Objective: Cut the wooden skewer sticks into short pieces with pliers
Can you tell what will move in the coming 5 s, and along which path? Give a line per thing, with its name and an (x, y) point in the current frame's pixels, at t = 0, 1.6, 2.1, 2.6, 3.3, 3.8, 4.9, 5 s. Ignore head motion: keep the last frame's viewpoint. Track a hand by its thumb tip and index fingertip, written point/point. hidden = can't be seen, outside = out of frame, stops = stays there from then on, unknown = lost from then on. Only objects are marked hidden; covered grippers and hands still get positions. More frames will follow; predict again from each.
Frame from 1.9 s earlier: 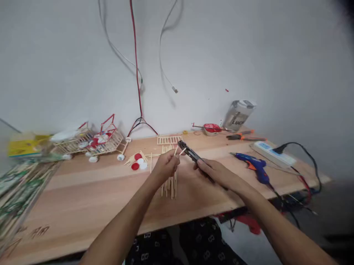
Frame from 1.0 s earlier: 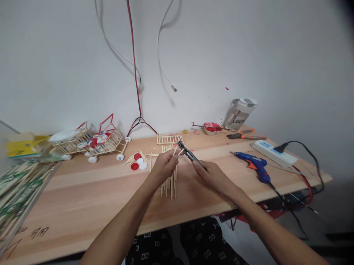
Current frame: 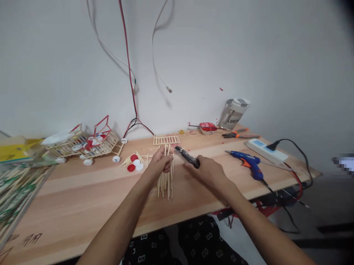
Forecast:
short wooden stick: (165, 151) hidden (79, 195) (154, 151) (159, 160) (166, 151) (170, 154) (170, 154)
short wooden stick: (169, 151) hidden (82, 192) (157, 151) (161, 161) (167, 151) (171, 155) (171, 154)
right hand: (187, 163)/(197, 166) (192, 177)/(184, 166) (197, 174)/(191, 175) (237, 162)/(238, 156) (240, 163)/(235, 159) (168, 145)/(165, 148) (171, 144)/(171, 149) (171, 144)/(170, 149)

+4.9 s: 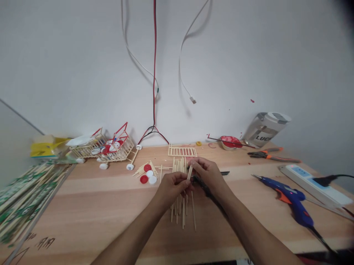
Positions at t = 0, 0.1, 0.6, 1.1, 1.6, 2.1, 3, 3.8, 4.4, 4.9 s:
short wooden stick: (189, 173) (189, 173) (184, 168) (183, 171) (180, 178) (178, 175) (176, 181) hidden hidden hidden
short wooden stick: (190, 174) (190, 173) (185, 169) (184, 171) (181, 178) (179, 175) (178, 181) hidden hidden hidden
left hand: (194, 181)/(193, 183) (193, 180)/(191, 184) (188, 177)/(187, 179) (187, 176)/(187, 178) (185, 175)/(184, 179) (182, 173)/(180, 175) (181, 185)/(179, 187) (170, 178)/(166, 182) (168, 184)/(167, 184) (163, 187)/(162, 187)
right hand: (191, 161)/(189, 166) (190, 162)/(188, 165) (183, 184)/(185, 150) (182, 184)/(182, 155) (181, 188)/(177, 163) (179, 188)/(179, 159) (179, 180)/(178, 183) (191, 170)/(189, 173) (188, 173)/(187, 178) (187, 174)/(187, 179)

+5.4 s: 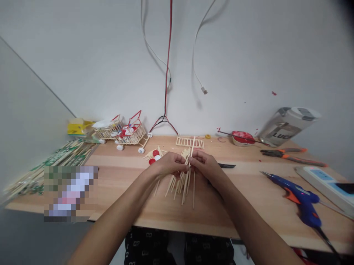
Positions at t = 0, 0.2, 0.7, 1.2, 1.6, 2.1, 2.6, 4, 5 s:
long wooden skewer: (190, 158) (195, 158) (195, 157) (194, 164) (196, 157) (198, 149) (201, 149) (199, 148) (194, 151)
left hand: (193, 169)/(187, 170) (194, 166)/(190, 169) (195, 167)/(195, 170) (176, 147)/(178, 147) (186, 160)/(188, 163) (192, 163)/(193, 169) (194, 164)/(194, 171) (142, 166)/(138, 174) (191, 175)/(187, 174)
right hand: (188, 158)/(191, 161) (194, 152)/(195, 155) (196, 149)/(197, 153) (189, 157)/(185, 154) (198, 154)/(196, 157) (190, 156)/(193, 164) (199, 149)/(198, 153) (193, 153)/(194, 160) (189, 155)/(192, 164)

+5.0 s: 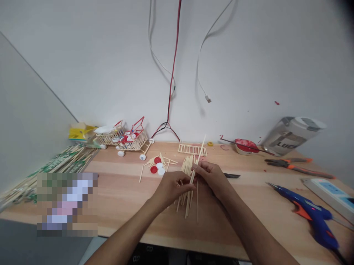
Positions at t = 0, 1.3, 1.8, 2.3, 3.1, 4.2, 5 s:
black cutting pliers: (224, 181) (215, 180) (234, 182) (235, 177) (234, 187) (229, 185) (227, 185)
short wooden stick: (192, 176) (189, 166) (191, 155) (196, 179) (208, 173) (203, 173) (203, 173)
long wooden skewer: (198, 160) (196, 153) (197, 142) (209, 170) (219, 163) (215, 162) (214, 162)
left hand: (195, 186)/(191, 185) (190, 173)/(189, 179) (194, 163)/(191, 167) (194, 186)/(189, 193) (212, 183)/(205, 186) (202, 181)/(201, 186) (203, 182)/(201, 186)
right hand: (193, 165)/(196, 174) (221, 191)/(215, 169) (240, 192)/(224, 187) (243, 192)/(230, 172) (239, 197)/(228, 198) (230, 192)/(221, 193) (228, 194)/(221, 195)

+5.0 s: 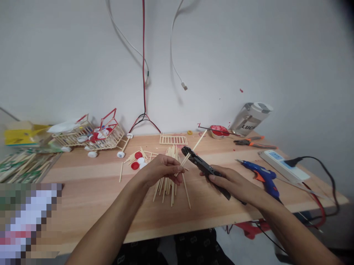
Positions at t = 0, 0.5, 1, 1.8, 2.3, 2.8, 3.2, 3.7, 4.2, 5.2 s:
black cutting pliers: (206, 169) (207, 169) (207, 169) (204, 171) (204, 174) (204, 175) (203, 174) (205, 175) (204, 176) (203, 179)
short wooden stick: (184, 161) (185, 162) (185, 162) (183, 165) (183, 167) (184, 167) (183, 167) (183, 168) (183, 171) (184, 172)
long wooden skewer: (194, 149) (194, 151) (195, 150) (192, 155) (192, 157) (193, 157) (191, 157) (192, 158) (191, 160) (192, 165)
left hand: (185, 169)/(184, 174) (185, 170)/(184, 174) (187, 170)/(183, 175) (184, 172)/(181, 177) (183, 173)/(181, 179) (184, 175)/(182, 181) (186, 176)/(180, 180) (184, 176)/(183, 180) (184, 178)/(182, 182) (186, 179)/(181, 182)
right hand: (207, 176)/(202, 178) (207, 176)/(204, 180) (209, 176)/(207, 180) (204, 178)/(207, 186) (201, 180)/(210, 193) (203, 183)/(204, 190) (203, 182)/(205, 191) (205, 185)/(204, 190) (206, 186)/(207, 192) (204, 186)/(215, 201)

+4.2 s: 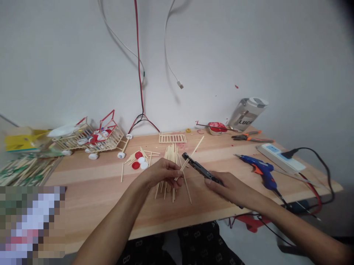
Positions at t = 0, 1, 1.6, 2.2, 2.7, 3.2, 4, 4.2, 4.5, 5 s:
black cutting pliers: (204, 172) (203, 174) (202, 171) (201, 167) (204, 167) (213, 145) (197, 142) (200, 138) (179, 142) (178, 142)
short wooden stick: (183, 167) (183, 169) (183, 166) (182, 163) (185, 164) (170, 158) (166, 146) (167, 146) (170, 149) (168, 150)
long wooden skewer: (190, 157) (191, 161) (191, 157) (191, 154) (192, 153) (171, 159) (167, 146) (169, 147) (171, 150) (169, 150)
wooden skewer piece: hidden hidden hidden hidden hidden (197, 141) (192, 142) (194, 142) (176, 151) (172, 151)
left hand: (184, 174)/(183, 178) (186, 175)/(182, 179) (186, 173)/(181, 177) (185, 169)/(180, 174) (188, 171)/(182, 175) (177, 159)/(172, 162) (170, 154)/(167, 155) (171, 154)/(170, 155) (175, 155)/(174, 157) (174, 155)/(171, 157)
right hand: (205, 181)/(207, 187) (204, 180)/(214, 195) (202, 180)/(212, 190) (201, 174)/(212, 185) (202, 175)/(215, 187) (210, 154)/(213, 163) (200, 150)/(202, 151) (197, 148)/(199, 153) (176, 153)/(181, 159) (174, 154)/(175, 156)

